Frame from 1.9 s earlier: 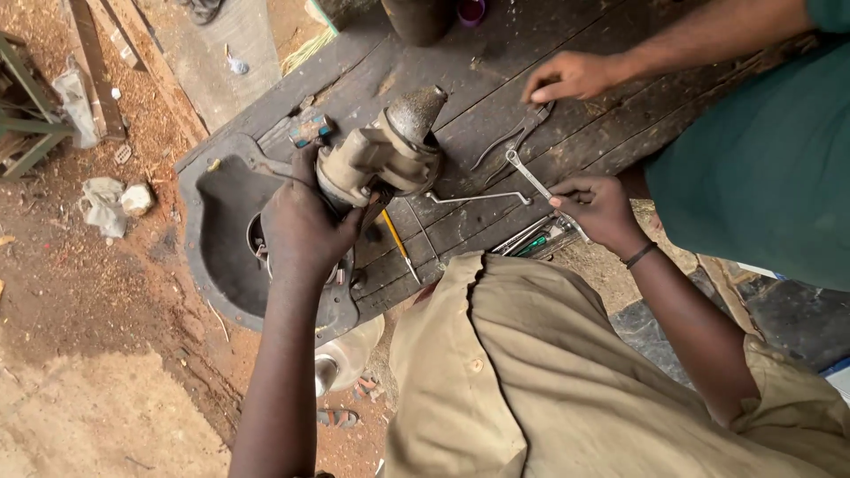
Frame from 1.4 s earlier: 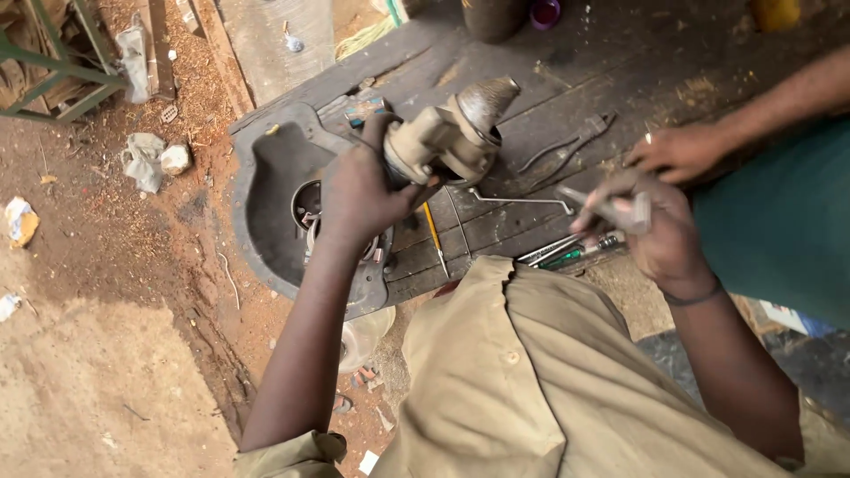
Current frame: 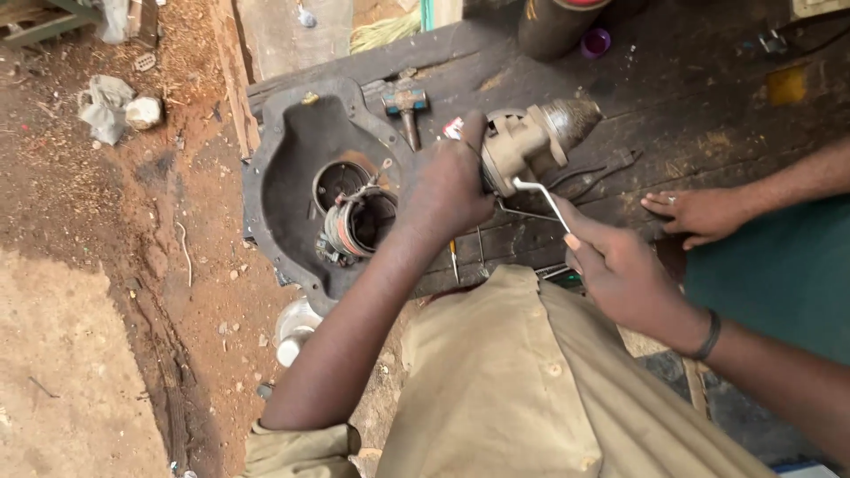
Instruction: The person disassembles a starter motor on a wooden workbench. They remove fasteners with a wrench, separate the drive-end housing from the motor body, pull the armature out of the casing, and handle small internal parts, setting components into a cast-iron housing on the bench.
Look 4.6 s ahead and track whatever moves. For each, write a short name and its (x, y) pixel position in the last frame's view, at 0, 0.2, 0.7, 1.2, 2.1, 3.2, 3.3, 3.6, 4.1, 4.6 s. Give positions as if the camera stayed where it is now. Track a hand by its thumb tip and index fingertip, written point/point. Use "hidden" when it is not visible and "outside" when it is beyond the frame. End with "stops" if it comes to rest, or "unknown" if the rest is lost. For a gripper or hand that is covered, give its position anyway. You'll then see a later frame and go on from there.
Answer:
silver offset ring wrench: (568, 231) (571, 233) (544, 189) (545, 175) (589, 239) (562, 176) (590, 174) (594, 211) (604, 222) (593, 229)
right hand: (570, 244)/(548, 195) (573, 241)/(554, 192) (565, 210)/(550, 174) (568, 198)/(554, 168) (586, 249)/(568, 203) (577, 186)/(576, 175) (596, 195)/(592, 183) (607, 230)/(595, 205) (612, 244)/(598, 207) (599, 246)/(579, 215)

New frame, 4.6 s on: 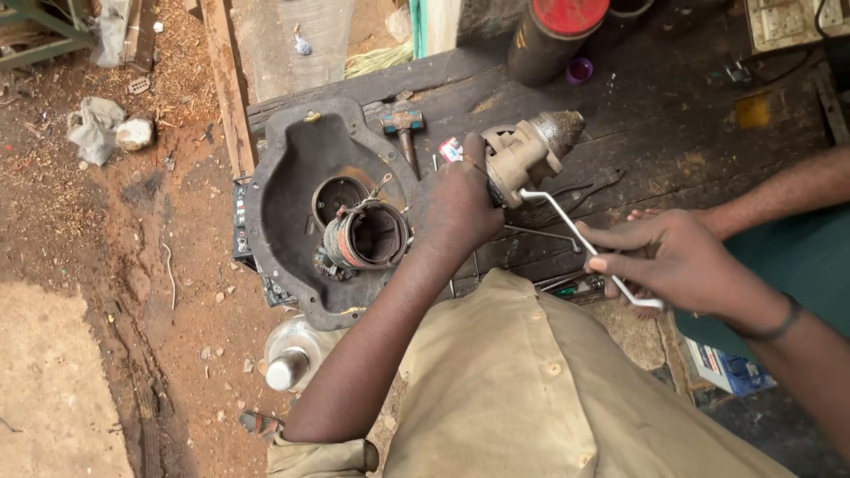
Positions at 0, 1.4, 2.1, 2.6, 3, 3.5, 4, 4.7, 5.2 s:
starter motor with beige metal housing: (521, 157) (527, 157) (526, 159) (519, 161) (523, 164) (517, 177) (511, 179) (516, 176) (497, 177)
silver offset ring wrench: (588, 246) (604, 253) (550, 191) (649, 240) (732, 116) (535, 51) (492, 60) (505, 71) (561, 162)
left hand: (496, 206)/(476, 154) (503, 207)/(483, 161) (498, 207)/(480, 161) (492, 209)/(472, 165) (493, 205)/(480, 161) (485, 208)/(477, 173) (482, 211)/(474, 174) (485, 214)/(482, 172) (484, 208)/(470, 164)
right hand: (595, 261)/(574, 232) (609, 261)/(590, 241) (550, 218)/(551, 204) (656, 247)/(638, 233) (722, 112)/(713, 124) (549, 15)/(532, 53) (489, 39)/(490, 57) (510, 5)/(507, 60) (572, 173)/(527, 158)

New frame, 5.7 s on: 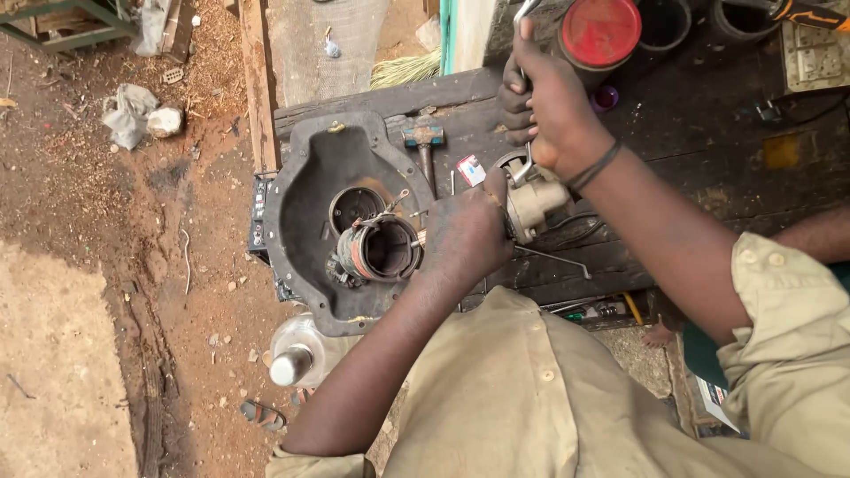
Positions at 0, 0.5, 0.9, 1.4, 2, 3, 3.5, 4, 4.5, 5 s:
starter motor with beige metal housing: (531, 200) (533, 203) (537, 199) (533, 204) (537, 199) (530, 197) (533, 208) (521, 223) (531, 229) (539, 234)
silver offset ring wrench: (523, 82) (521, 89) (597, 97) (519, 109) (542, 94) (658, 214) (597, 233) hidden hidden hidden
left hand: (501, 235)/(491, 193) (499, 234)/(492, 198) (502, 234)/(496, 198) (498, 234)/(493, 201) (503, 239)/(494, 202) (497, 240)/(490, 202) (503, 254)/(492, 203) (503, 254)/(493, 172) (510, 263)/(497, 182) (510, 269)/(502, 194)
right hand: (534, 20)/(525, 84) (516, 74)/(509, 99) (638, 54)/(592, 119) (514, 68)/(509, 98) (559, 38)/(551, 96) (762, 217)/(674, 238) (637, 218)/(618, 219) (513, 196)/(528, 192) (515, 199)/(526, 202) (521, 209)/(533, 202)

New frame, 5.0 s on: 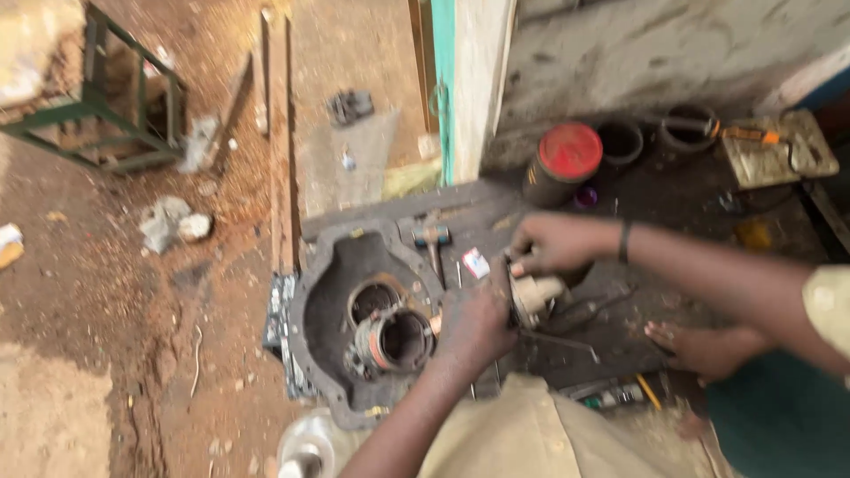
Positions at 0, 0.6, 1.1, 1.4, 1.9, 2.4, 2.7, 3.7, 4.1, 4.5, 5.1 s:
left hand: (512, 326)/(499, 259) (505, 322)/(488, 249) (507, 322)/(491, 248) (505, 323)/(489, 245) (509, 326)/(489, 242) (506, 326)/(489, 240) (508, 324)/(489, 238) (512, 326)/(492, 234) (508, 325)/(494, 232) (509, 323)/(494, 233) (509, 330)/(492, 239)

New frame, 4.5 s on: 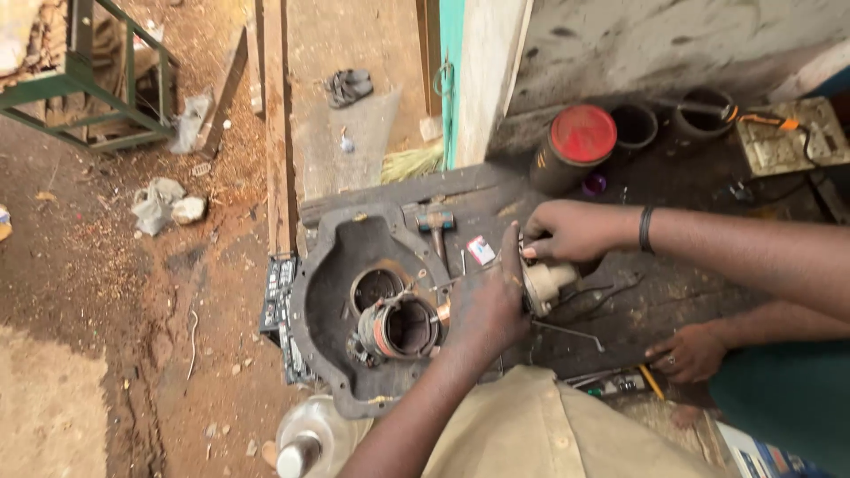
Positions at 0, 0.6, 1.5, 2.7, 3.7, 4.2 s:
right hand: (526, 259)/(531, 250) (529, 268)/(534, 261) stops

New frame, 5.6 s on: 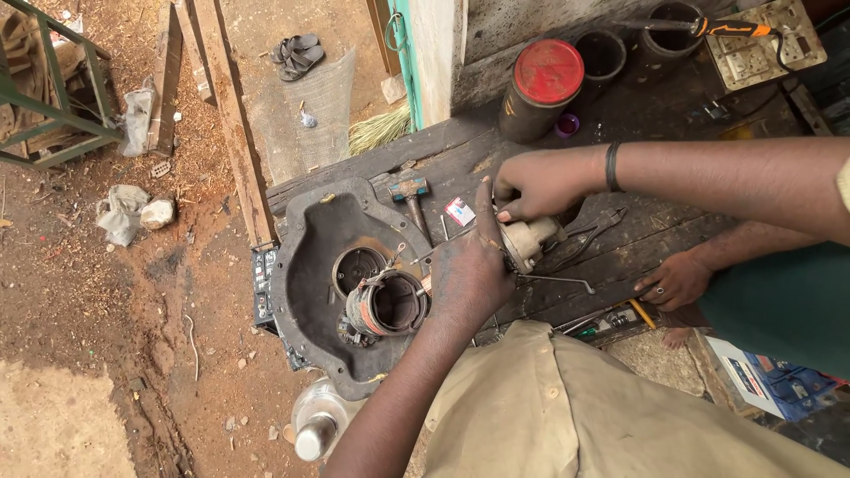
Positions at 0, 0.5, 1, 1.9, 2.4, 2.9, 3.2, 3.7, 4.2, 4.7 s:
starter motor with beige metal housing: (526, 239) (529, 240) (531, 235) (528, 232) (526, 236) (531, 233) (527, 215) (527, 211) stops
left hand: (505, 270)/(475, 183) (508, 276)/(477, 180) (509, 267)/(481, 179) (505, 270)/(482, 174) (509, 271)/(482, 178) (506, 267)/(500, 247) (516, 259)/(494, 216) (531, 253)/(492, 208) (522, 253)/(491, 209) (520, 252)/(493, 206)
right hand: (504, 223)/(509, 212) (513, 221)/(519, 213) (512, 220)/(518, 213) (511, 217)/(512, 218) (516, 218)/(515, 211) (435, 208)/(431, 186) (575, 230)/(572, 232) (541, 232)/(539, 241) stops

